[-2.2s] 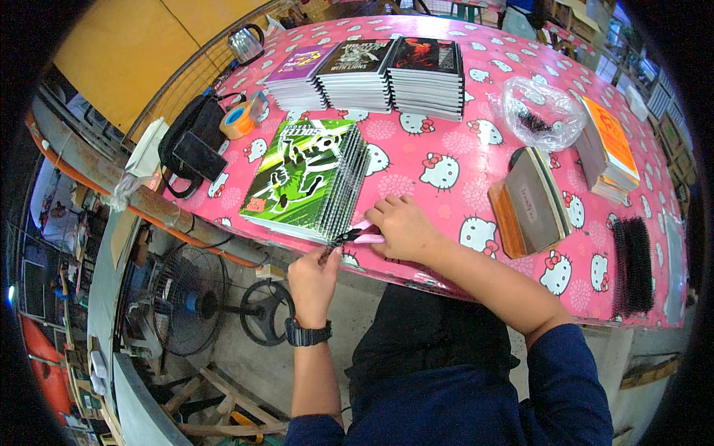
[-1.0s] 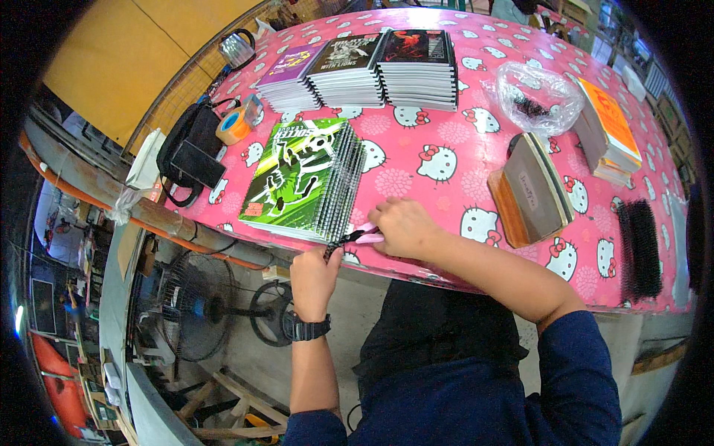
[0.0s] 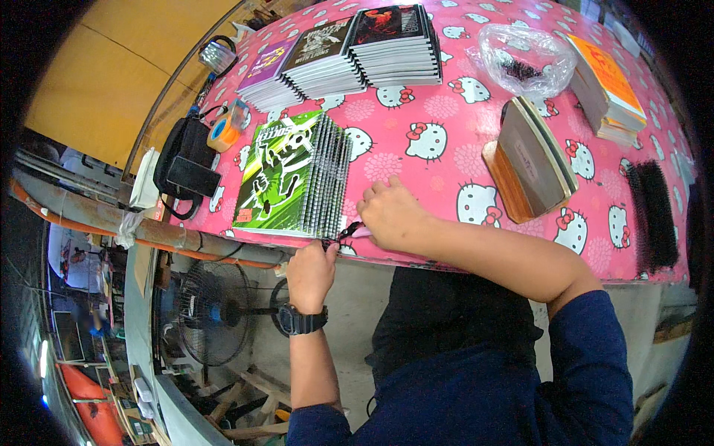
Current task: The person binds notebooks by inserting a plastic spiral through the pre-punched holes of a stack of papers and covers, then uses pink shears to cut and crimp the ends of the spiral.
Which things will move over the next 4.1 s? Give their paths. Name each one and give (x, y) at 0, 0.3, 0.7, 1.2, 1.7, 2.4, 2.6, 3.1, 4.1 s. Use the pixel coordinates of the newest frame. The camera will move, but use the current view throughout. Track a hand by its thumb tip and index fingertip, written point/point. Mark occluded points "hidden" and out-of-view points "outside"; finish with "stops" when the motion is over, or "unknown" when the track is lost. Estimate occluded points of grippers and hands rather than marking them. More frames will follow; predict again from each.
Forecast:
pink-handled shears: (357, 230) (354, 233) (352, 234) (354, 230) (360, 222) (397, 181) (400, 182) (408, 185) hidden
bunch of black spiral offcuts: (327, 244) (328, 243) (327, 243) (327, 243) (328, 240) (365, 245) (453, 102) hidden hidden
left hand: (336, 245)/(320, 255) (338, 246)/(321, 255) (337, 244)/(322, 253) (335, 242)/(321, 252) (337, 240)/(322, 252) (369, 234)/(375, 246) (467, 98)/(455, 102) (484, 73)/(478, 65) (541, 93)/(553, 51)
right hand: (376, 228)/(374, 210) (369, 224)/(370, 214) (369, 230)/(372, 225) (370, 221)/(369, 210) (374, 218)/(381, 211) (399, 193)/(410, 163) (398, 189)/(405, 162) (403, 196)/(405, 163) (398, 187)/(398, 149)

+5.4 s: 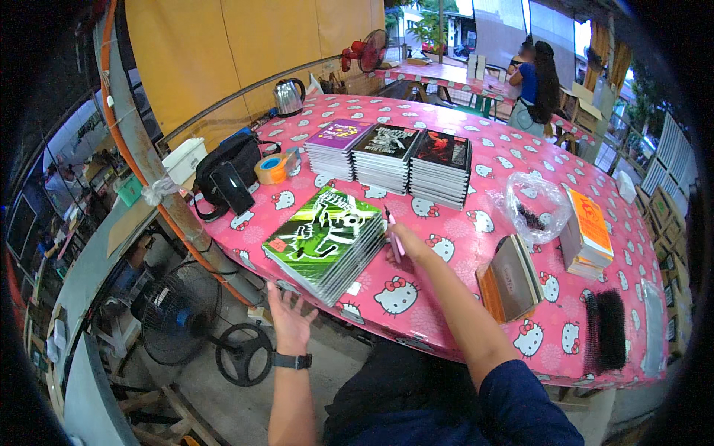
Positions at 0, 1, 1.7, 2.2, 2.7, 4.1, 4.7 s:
pink-handled shears: (394, 236) (397, 248) (334, 322) (329, 321) (328, 324) (333, 334) (335, 328)
left hand: (270, 284)/(283, 284) (279, 270)/(302, 257) (284, 266)/(307, 260) (285, 265)/(307, 261) unknown
right hand: (391, 226)/(387, 238) (393, 241)/(390, 246) (338, 336)/(338, 301) (329, 336)/(326, 308) (332, 336)/(328, 308) (329, 344)/(328, 320) (340, 340)/(337, 313)

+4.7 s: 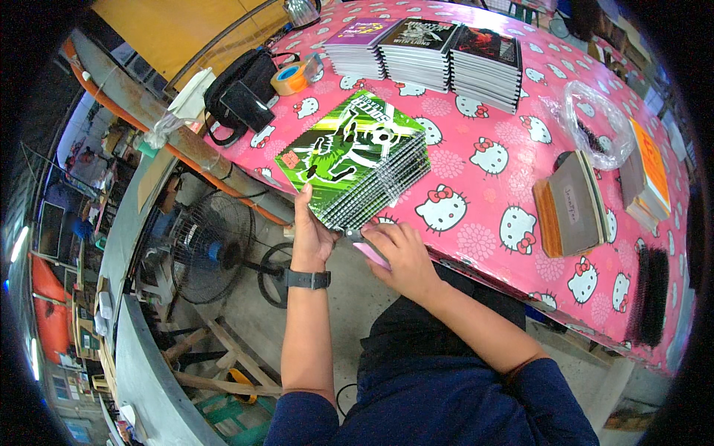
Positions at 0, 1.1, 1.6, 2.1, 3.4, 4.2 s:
right hand: (373, 262)/(368, 230) (370, 259)/(365, 236) (371, 270)/(369, 237) (366, 268)/(367, 246) (376, 272)/(372, 240) (377, 276)/(377, 245)

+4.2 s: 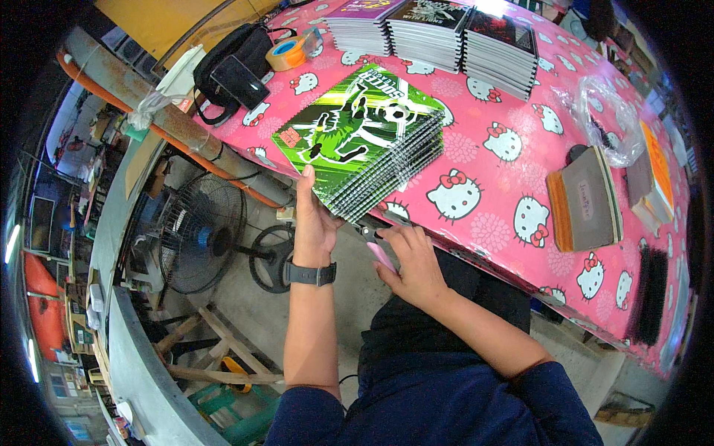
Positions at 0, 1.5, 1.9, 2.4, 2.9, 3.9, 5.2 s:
pink-handled shears: (378, 249) (384, 255) (453, 256) (569, 204) (562, 213) stops
stack of green soccer spiral notebooks: (359, 136) (360, 137) (358, 138) (406, 143) (401, 145) (415, 142) (427, 136)
left hand: (303, 167)/(333, 158) (302, 167)/(331, 161) (301, 168)/(332, 163) (397, 208)/(401, 207) (311, 175)/(336, 165) (351, 193)/(324, 164) (408, 219)/(378, 182)
right hand: (382, 267)/(383, 233) (378, 256)/(375, 237) (444, 262)/(437, 231) (546, 210)/(556, 188) (478, 238)/(499, 204) (490, 182)/(487, 168) (481, 175)/(497, 141)

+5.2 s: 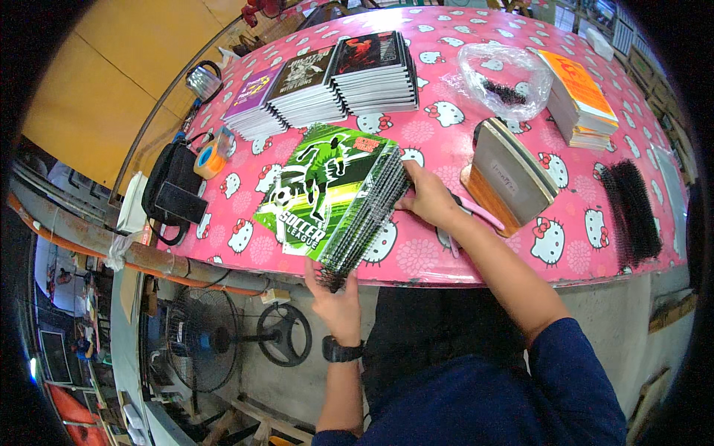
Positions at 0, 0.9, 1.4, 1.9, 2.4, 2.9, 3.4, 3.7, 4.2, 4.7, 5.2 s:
stack of green soccer spiral notebooks: (332, 198) (320, 193) (329, 189) (325, 190) (326, 188) (325, 190) (332, 188) (335, 184) (333, 191) stops
left hand: (348, 276)/(308, 258) (288, 250)/(282, 239) (295, 257)/(286, 233) (227, 228)/(257, 206) (239, 219)/(274, 199) (243, 239)/(262, 211) (319, 293)/(340, 268) (319, 286)/(339, 255) (322, 278)/(337, 262) (308, 282)/(329, 270) (369, 268)/(342, 267)
right hand: (397, 205)/(399, 166) (377, 215)/(381, 174) (339, 267)/(375, 226) (322, 259)/(366, 217) (342, 250)/(374, 213) (346, 240)/(379, 202) (387, 168)/(378, 151) (383, 167)/(375, 153) (384, 175)/(379, 161) (387, 177)/(381, 156) (440, 250)/(455, 205)

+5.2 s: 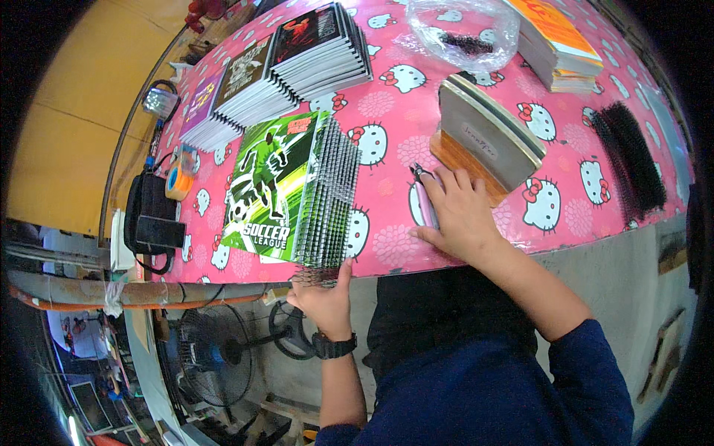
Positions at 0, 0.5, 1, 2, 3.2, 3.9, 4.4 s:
pink-handled shears: (425, 192) (417, 211) (369, 242) (327, 117) (338, 266) (309, 264) (307, 272)
left hand: (348, 261)/(320, 265) (333, 258)/(318, 263) (324, 251)/(311, 262) (316, 254)/(306, 271) (304, 258)/(285, 253) stops
right hand: (421, 230)/(429, 178) (441, 223)/(425, 182) (425, 229)/(388, 204) (333, 137)/(329, 115) (370, 248)/(352, 218) (352, 247)/(349, 212) (345, 254)/(354, 231)

